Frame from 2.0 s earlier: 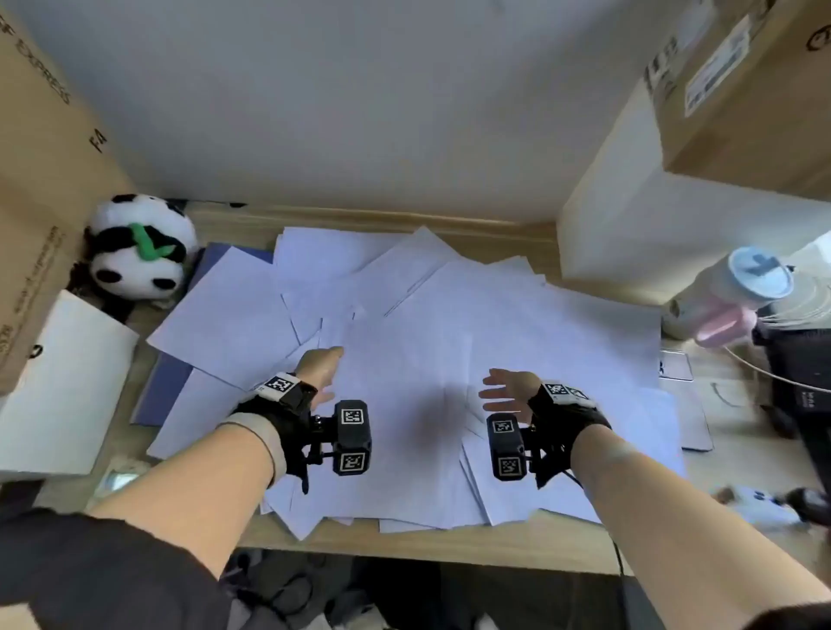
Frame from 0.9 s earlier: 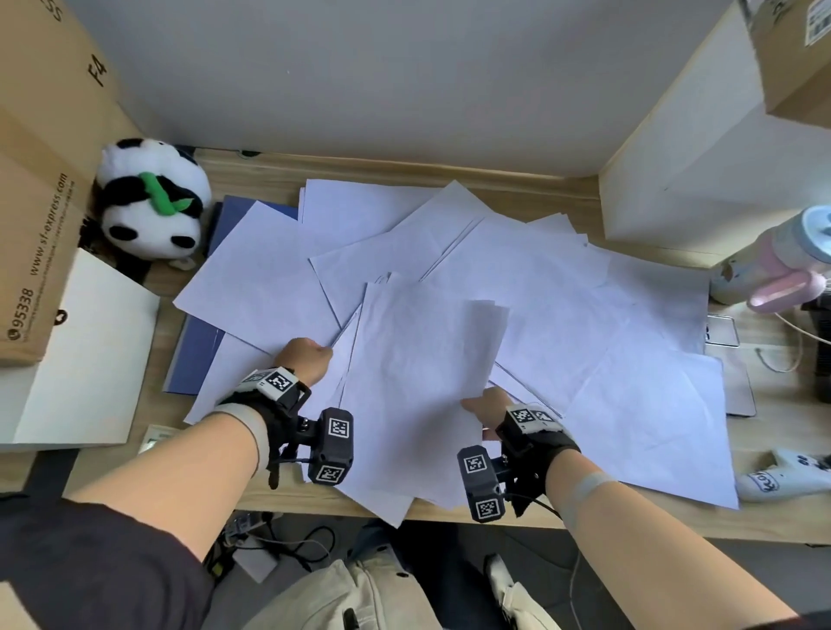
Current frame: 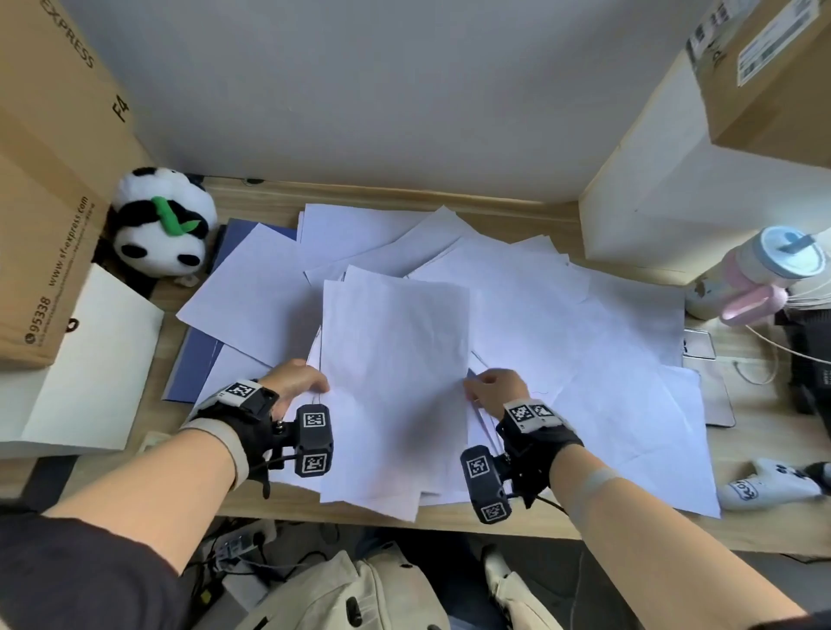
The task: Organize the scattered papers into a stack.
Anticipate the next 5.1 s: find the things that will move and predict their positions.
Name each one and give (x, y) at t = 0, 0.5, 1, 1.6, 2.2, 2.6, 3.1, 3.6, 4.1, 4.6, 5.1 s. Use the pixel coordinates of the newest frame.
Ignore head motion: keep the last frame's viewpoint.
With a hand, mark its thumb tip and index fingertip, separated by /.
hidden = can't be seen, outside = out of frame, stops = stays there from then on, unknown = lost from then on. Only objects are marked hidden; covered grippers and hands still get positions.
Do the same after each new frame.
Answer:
stack of white paper: (393, 390) (377, 369) (370, 367) (363, 390) (376, 362) (373, 357) (383, 360) (392, 361) (408, 400) (429, 390) (488, 272)
few white paper sheets: (519, 312) (502, 300) (500, 297) (411, 342) hidden hidden hidden hidden hidden hidden hidden
bunch of white paper sheets: (610, 409) (610, 409) (610, 409) (610, 409) (610, 409) (610, 409) (597, 403) (566, 343) (470, 350) hidden hidden
left hand: (322, 394)/(326, 387) (325, 384)/(322, 382) (315, 385)/(310, 382) (344, 360)/(339, 371) (331, 372)/(324, 368) (320, 365)/(314, 357) (332, 371)/(321, 365) (346, 370)/(329, 370) (367, 387)/(360, 394) (389, 393)/(370, 404) (427, 315)/(432, 306)
right hand: (463, 379)/(469, 391) (513, 391)/(515, 355) (519, 377)/(507, 348) (406, 394)/(397, 387) (471, 368)/(473, 352) (521, 380)/(512, 329) (531, 366)/(533, 338) (582, 254)/(600, 264) (497, 271)/(498, 267) (478, 358)/(495, 362) (528, 292)/(520, 291)

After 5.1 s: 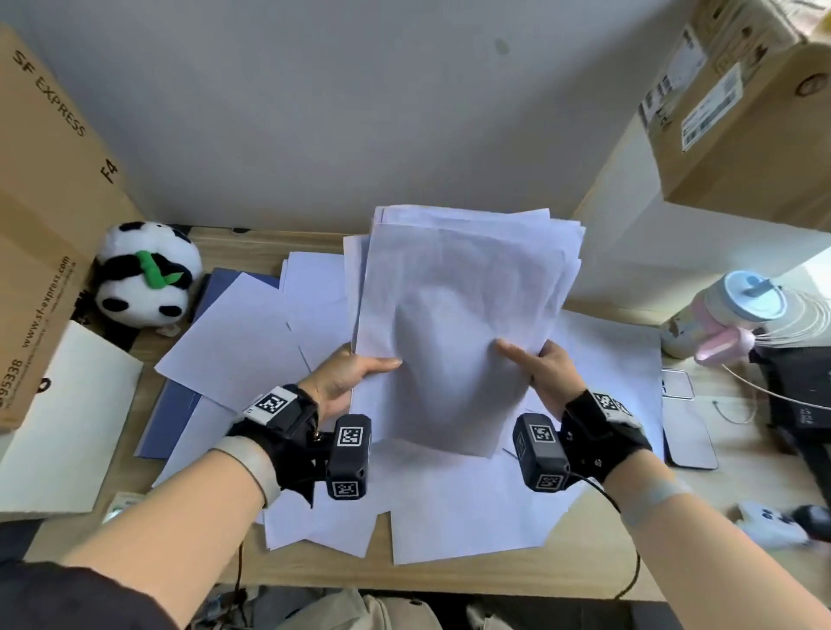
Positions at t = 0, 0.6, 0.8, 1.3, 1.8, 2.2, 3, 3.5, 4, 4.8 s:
stack of white paper: (457, 325) (460, 334) (451, 340) (447, 345) (468, 407) (474, 419) (485, 413) (498, 416) (452, 396) (465, 421)
white paper sheet: hidden hidden hidden hidden (425, 288) (425, 288) (425, 288) (397, 324) (385, 385) hidden
white paper sheet: (238, 348) (238, 348) (238, 348) (238, 348) (238, 348) (238, 348) (238, 348) (238, 348) (238, 348) (261, 366)
left hand: (400, 367)/(404, 358) (418, 356)/(413, 337) (415, 362)/(407, 341) (402, 364)/(400, 350) (347, 404)/(347, 406) (337, 423)/(351, 408) (339, 399)/(344, 399) (372, 388)/(370, 385) (401, 465)/(401, 467) (266, 414)/(274, 432)
right hand: (496, 345)/(492, 340) (493, 358)/(496, 341) (492, 368)/(496, 354) (498, 362)/(493, 361) (521, 404)/(520, 401) (526, 418)/(525, 417) (537, 431)/(544, 421) (547, 455)/(542, 444) (492, 429)/(489, 419) (519, 453)/(515, 437)

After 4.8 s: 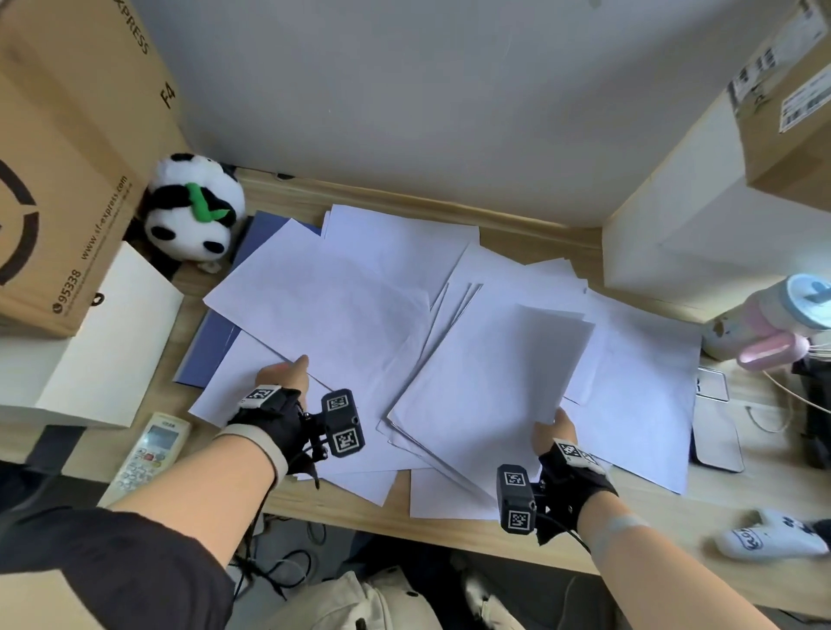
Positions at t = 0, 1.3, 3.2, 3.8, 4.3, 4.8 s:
stack of white paper: (491, 392) (485, 403) (474, 397) (474, 432) (483, 416) (471, 403)
white paper sheet: (312, 305) (362, 359) hidden hidden hidden hidden
few white paper sheets: (240, 377) (240, 377) (294, 392) (462, 272) (493, 413) hidden
left hand: (299, 359)/(306, 377) (349, 350)/(356, 344) (309, 419)/(291, 433) (466, 247)/(476, 243) (417, 378)/(422, 366) (380, 347)/(394, 342)
right hand: (543, 429)/(539, 415) (543, 431)/(542, 424) (518, 440)/(517, 442) (532, 435)/(529, 448) (575, 421)/(541, 440) (535, 427)/(530, 418)

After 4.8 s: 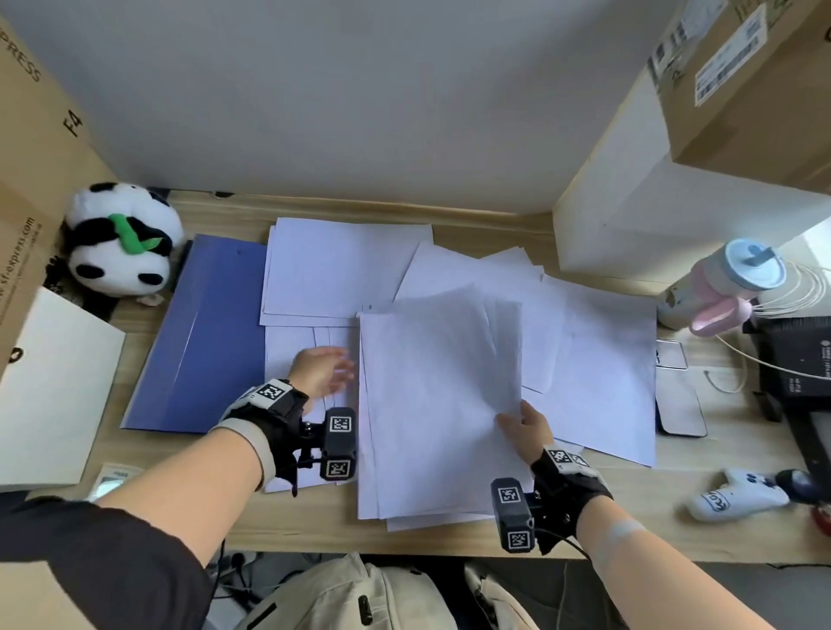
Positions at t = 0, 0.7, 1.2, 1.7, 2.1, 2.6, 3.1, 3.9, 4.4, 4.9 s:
stack of white paper: (439, 405) (454, 377) (453, 375) (468, 385) (445, 355) (464, 329) (448, 311) (384, 366) (387, 395) (386, 404)
few white paper sheets: (340, 270) (335, 261) (281, 214) (370, 316) (448, 343) hidden hidden hidden hidden hidden
few white paper sheets: (487, 283) (487, 283) (487, 283) (487, 283) (487, 283) (487, 283) (487, 283) (487, 283) (498, 324) (498, 305)
left hand: (338, 362)/(351, 355) (283, 299)/(281, 306) (249, 294)/(244, 286) (399, 388)/(390, 392) (468, 443)/(470, 460) (406, 349)/(397, 334) (404, 330)/(396, 307) (344, 370)/(338, 370) (352, 392)/(325, 402) (364, 394)/(343, 407)
right hand: (503, 421)/(498, 412) (507, 400)/(509, 394) (507, 401)/(508, 398) (493, 396)/(492, 414) (470, 401)/(479, 401) (510, 387)/(504, 370) (488, 330)/(493, 315) (548, 373)/(557, 384) (524, 369)/(529, 391) (499, 376)/(501, 387)

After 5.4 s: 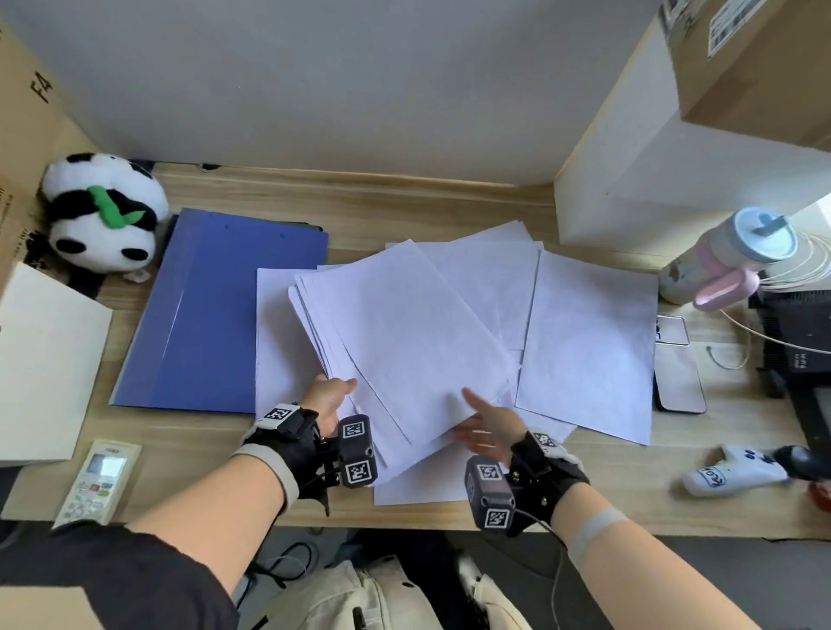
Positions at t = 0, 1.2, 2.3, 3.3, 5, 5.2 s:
stack of white paper: (390, 364) (437, 386) (430, 385) (360, 359) (365, 372) (372, 372)
white paper sheet: (588, 344) (613, 304) hidden hidden hidden hidden
white paper sheet: (487, 286) (487, 286) (487, 286) (579, 194) hidden hidden
few white paper sheets: hidden hidden (582, 338) (582, 338) (514, 368) (531, 358)
left hand: (356, 385)/(339, 385) (398, 400)/(356, 386) (374, 409)/(365, 397) (299, 390)/(296, 379) stops
right hand: (460, 394)/(462, 422) (664, 370)/(653, 358) (556, 359)/(555, 358) (670, 202)/(666, 219) (551, 375)/(553, 383) (578, 372)/(584, 378)

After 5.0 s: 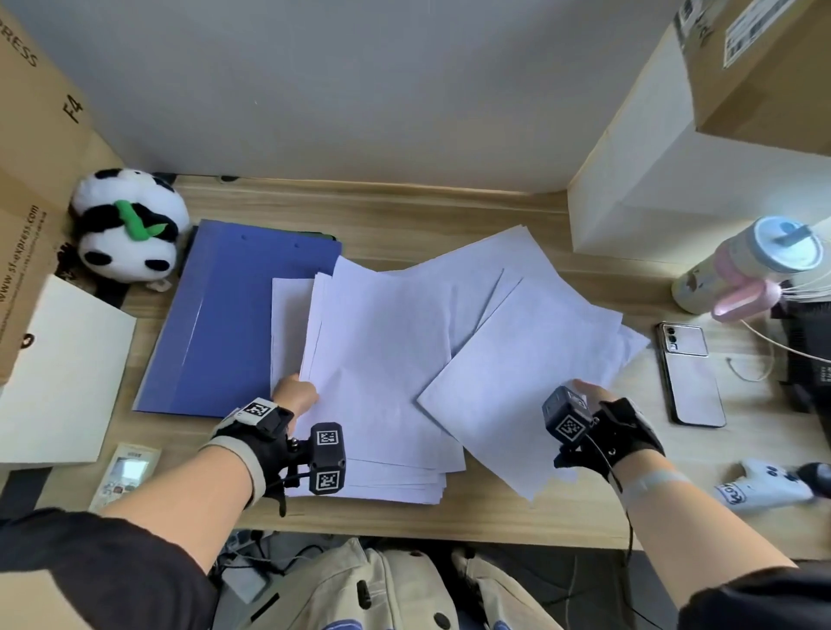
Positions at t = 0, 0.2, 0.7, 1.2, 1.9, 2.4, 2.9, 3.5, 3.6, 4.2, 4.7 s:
stack of white paper: (377, 379) (383, 380) (426, 386) (429, 399) (397, 363) (393, 375) (395, 382) (405, 382) (405, 382) (366, 389) (397, 405)
few white paper sheets: (526, 377) (543, 367) (691, 224) (436, 399) hidden hidden hidden hidden hidden hidden hidden
white paper sheet: (480, 273) (480, 273) (480, 273) (480, 273) (480, 273) (490, 252) (565, 201) hidden hidden hidden hidden
few white paper sheets: (288, 327) (288, 327) (288, 327) (288, 327) (288, 327) (288, 327) (288, 327) (288, 327) (292, 351) (266, 351) (304, 354)
left hand: (308, 397)/(305, 387) (313, 400)/(311, 389) (363, 406)/(358, 398) (366, 361)/(366, 391) (342, 381)/(317, 378) (337, 385)/(317, 384) (350, 391)/(325, 391) (293, 383)/(305, 391) (272, 386)/(279, 405) (309, 382)/(307, 389) (354, 408)/(348, 412)
right hand: (562, 384)/(565, 392) (590, 383)/(596, 389) (751, 278)/(733, 277) (498, 383)/(507, 377) (537, 353)/(528, 360) (498, 333)/(493, 342) (612, 286)/(596, 277) (479, 379)/(485, 374) (470, 376)/(486, 368) (419, 374)/(424, 364) (446, 391)/(464, 383)

